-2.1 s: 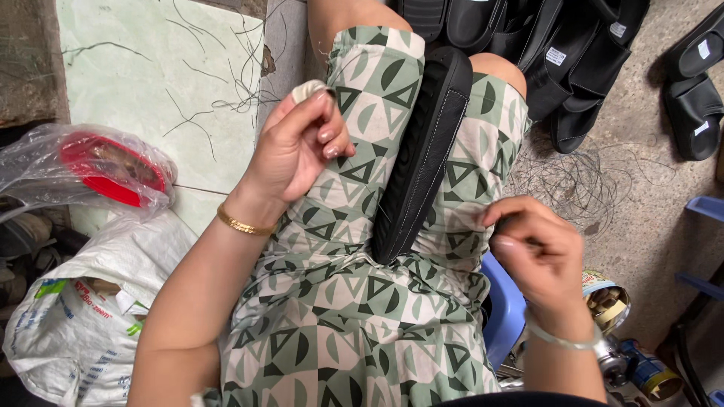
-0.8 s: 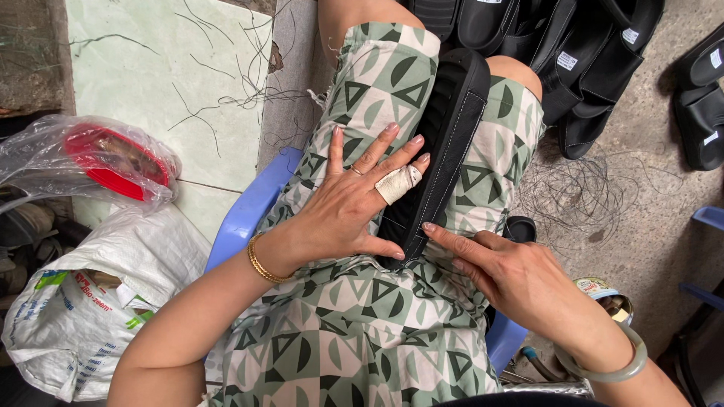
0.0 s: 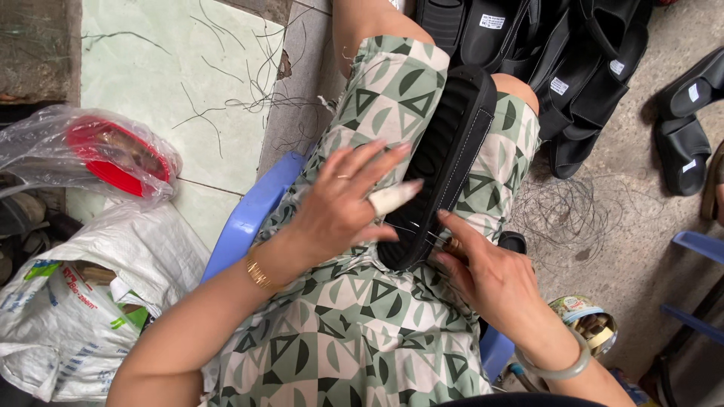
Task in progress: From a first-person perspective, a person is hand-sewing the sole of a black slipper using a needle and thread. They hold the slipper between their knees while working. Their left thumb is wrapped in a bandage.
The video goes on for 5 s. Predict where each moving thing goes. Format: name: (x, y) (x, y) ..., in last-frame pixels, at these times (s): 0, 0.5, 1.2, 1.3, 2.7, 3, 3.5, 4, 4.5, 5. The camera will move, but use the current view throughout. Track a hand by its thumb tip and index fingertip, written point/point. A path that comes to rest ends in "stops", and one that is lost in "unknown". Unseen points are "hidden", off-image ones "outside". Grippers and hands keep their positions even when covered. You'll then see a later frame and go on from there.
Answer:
black slipper with white stitching: (439, 167) (445, 167) (440, 170) (446, 166) (455, 172) (455, 175) (454, 175) (456, 170) (450, 180) (454, 183)
wooden-handled sewing awl: (448, 242) (439, 236) (477, 245) (458, 246) hidden hidden hidden hidden (440, 250) hidden
thin sewing thread: (398, 227) (401, 228) (430, 241) (431, 237) (419, 222) (412, 228) (412, 228) (408, 232) (404, 235) (405, 239)
left hand: (396, 242)/(406, 194) (399, 244)/(410, 210) (428, 284)/(395, 230) (435, 271)/(421, 191) (280, 55)/(280, 58) (408, 269)/(448, 162) (408, 274)/(457, 171) (412, 271)/(457, 176) (388, 250)/(390, 235) (396, 251)/(404, 227)
right hand: (441, 261)/(443, 224) (446, 258)/(442, 217) (459, 259)/(467, 246) (446, 264)/(454, 264) (513, 269)/(515, 249) (471, 283)/(451, 245) (477, 287)/(448, 243) (440, 263)/(447, 247) (444, 267)/(449, 230) (444, 262)/(450, 232)

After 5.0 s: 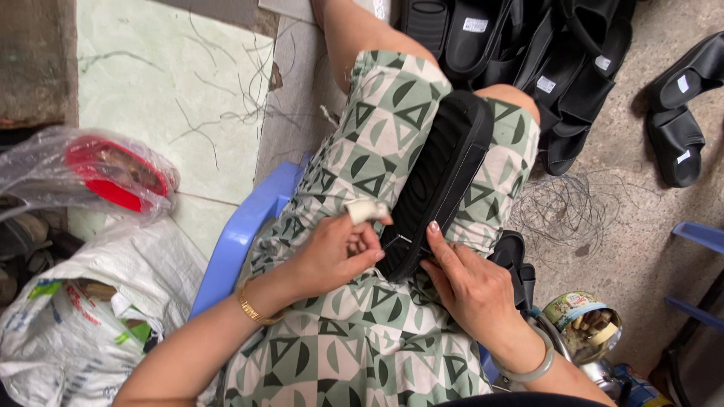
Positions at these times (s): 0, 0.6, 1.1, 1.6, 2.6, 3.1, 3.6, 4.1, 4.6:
black slipper with white stitching: (437, 185) (414, 193) (425, 194) (430, 178) (430, 178) (430, 178) (435, 173) (438, 167) (433, 174)
wooden-handled sewing awl: hidden hidden (432, 273) (515, 274) hidden hidden hidden hidden (425, 239)
thin sewing thread: (390, 242) (412, 254) (418, 250) (388, 235) (392, 184) (386, 224) stops
left hand: (382, 253)/(389, 230) (386, 281)/(354, 276) (346, 226)/(315, 221) (355, 231)/(346, 251) outside/(350, 23) (248, 103)/(236, 80) (393, 276)/(426, 174) (398, 271)/(433, 175) (385, 257)/(397, 240)
right hand: (430, 262)/(433, 233) (462, 327)/(473, 324) (434, 287)/(449, 282) (485, 263)/(484, 262) (447, 254)/(471, 275) (473, 274)/(457, 239) (453, 274)/(431, 235) (428, 262)/(427, 232) (432, 262)/(430, 222)

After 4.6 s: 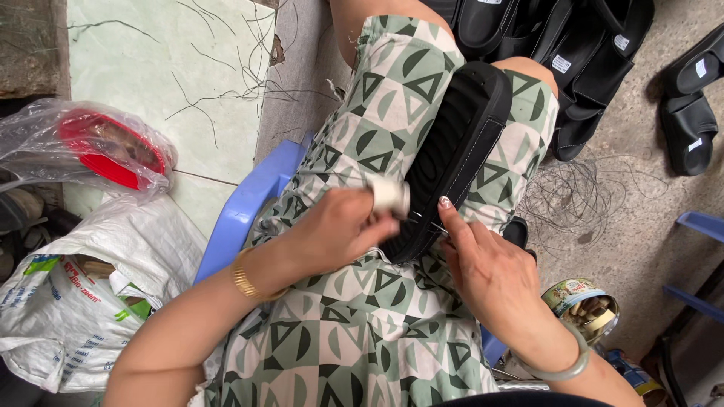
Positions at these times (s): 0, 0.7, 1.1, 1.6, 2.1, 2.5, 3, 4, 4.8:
wooden-handled sewing awl: (441, 230) (449, 238) (453, 242) (493, 253) (545, 268) hidden hidden (447, 225) (497, 241)
thin sewing thread: (407, 216) (430, 235) (407, 220) (407, 204) (415, 194) (408, 208) (408, 208) (413, 207) (409, 220)
left hand: (401, 248)/(414, 231) (420, 267)/(377, 266) (392, 224)/(369, 231) (360, 131)/(372, 144) (362, 23)/(347, 40) (410, 240)/(433, 137) (406, 262)/(450, 156) (404, 224)/(398, 220) (404, 248)/(368, 247)
right hand: (447, 253)/(447, 212) (493, 305)/(505, 309) (453, 252)/(452, 245) (504, 234)/(500, 215) (548, 259)/(543, 267) (475, 266)/(453, 223) (479, 266)/(447, 217) (451, 242)/(445, 198) (470, 244)/(472, 238)

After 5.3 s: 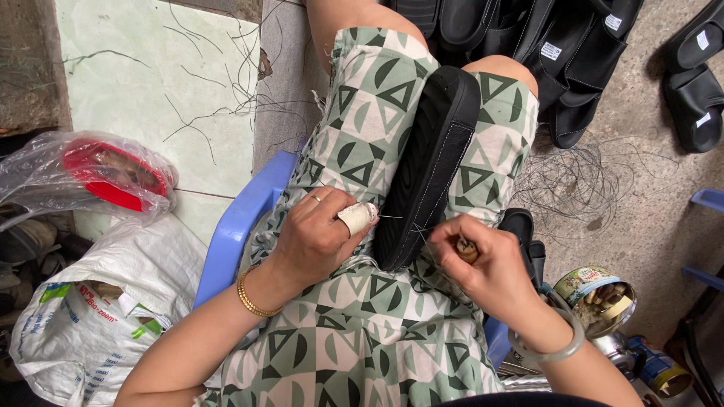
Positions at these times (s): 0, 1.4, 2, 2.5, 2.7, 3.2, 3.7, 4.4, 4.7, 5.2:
wooden-handled sewing awl: (466, 248) hidden hidden hidden (451, 235) (438, 225) (524, 221) (666, 213) hidden hidden
thin sewing thread: (391, 217) (389, 209) (390, 211) (390, 211) (390, 211) (393, 214) (417, 225) (391, 210) (388, 198) (396, 202)
left hand: (373, 218)/(359, 220) (262, 134)/(252, 102) (393, 267)/(420, 160) (401, 257)/(432, 157) (389, 240)/(396, 183) (385, 230)/(384, 211) (403, 252)/(365, 245) (264, 146)/(278, 146) (250, 41)/(256, 61) (249, 95)/(236, 93)
right hand: (437, 251)/(437, 244) (512, 255)/(506, 219) (461, 261)/(430, 217) (435, 241)/(433, 217) (442, 250)/(443, 219) (441, 243)/(439, 202) (499, 303)/(507, 302) (625, 202)/(633, 190) (503, 235)/(508, 247) (557, 242)/(573, 216)

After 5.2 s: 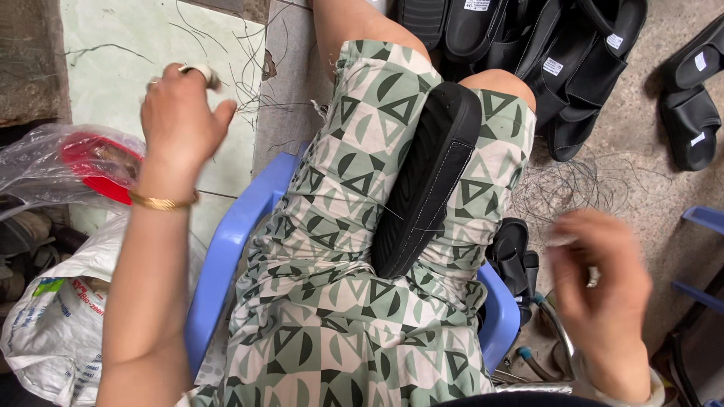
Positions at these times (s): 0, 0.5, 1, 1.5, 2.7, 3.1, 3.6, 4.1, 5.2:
wooden-handled sewing awl: hidden hidden hidden (432, 230) (472, 245) hidden hidden hidden hidden
left hand: (250, 101)/(237, 98) (397, 271)/(427, 158) (403, 264)/(438, 162) (386, 243)/(384, 237) (364, 216)/(350, 216) (342, 195)/(329, 192) (277, 118)/(287, 137) (270, 32)/(275, 48) (401, 266)/(430, 152)
right hand: (549, 258)/(564, 233) (455, 267)/(436, 225) (431, 245)/(437, 226) (438, 246)/(430, 211) (451, 252)/(449, 241) (523, 220)/(530, 227) (535, 230)/(531, 228) (520, 239)/(523, 253) (463, 259)/(439, 219)

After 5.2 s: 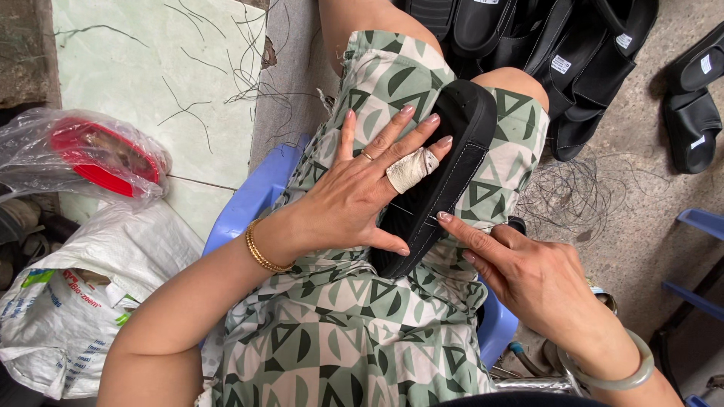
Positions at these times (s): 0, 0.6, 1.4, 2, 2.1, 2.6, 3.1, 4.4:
wooden-handled sewing awl: hidden hidden (450, 228) (487, 241) (496, 244) (496, 251) (506, 249) hidden
thin sewing thread: (402, 209) (402, 209) (404, 209) (406, 224) (405, 226) (404, 217) (404, 217) (405, 203)
left hand: (407, 265)/(446, 151) (407, 262)/(451, 155) (395, 227)/(394, 207) (413, 268)/(367, 268) (397, 252)/(366, 253) (383, 227)/(361, 236) (381, 225)/(363, 234) (322, 132)/(339, 146)
right hand: (472, 261)/(449, 220) (451, 246)/(445, 220) (446, 241)/(454, 202) (507, 272)/(493, 273) (469, 252)/(470, 242) (457, 263)/(458, 263) (460, 255)/(458, 254) (510, 240)/(525, 216)

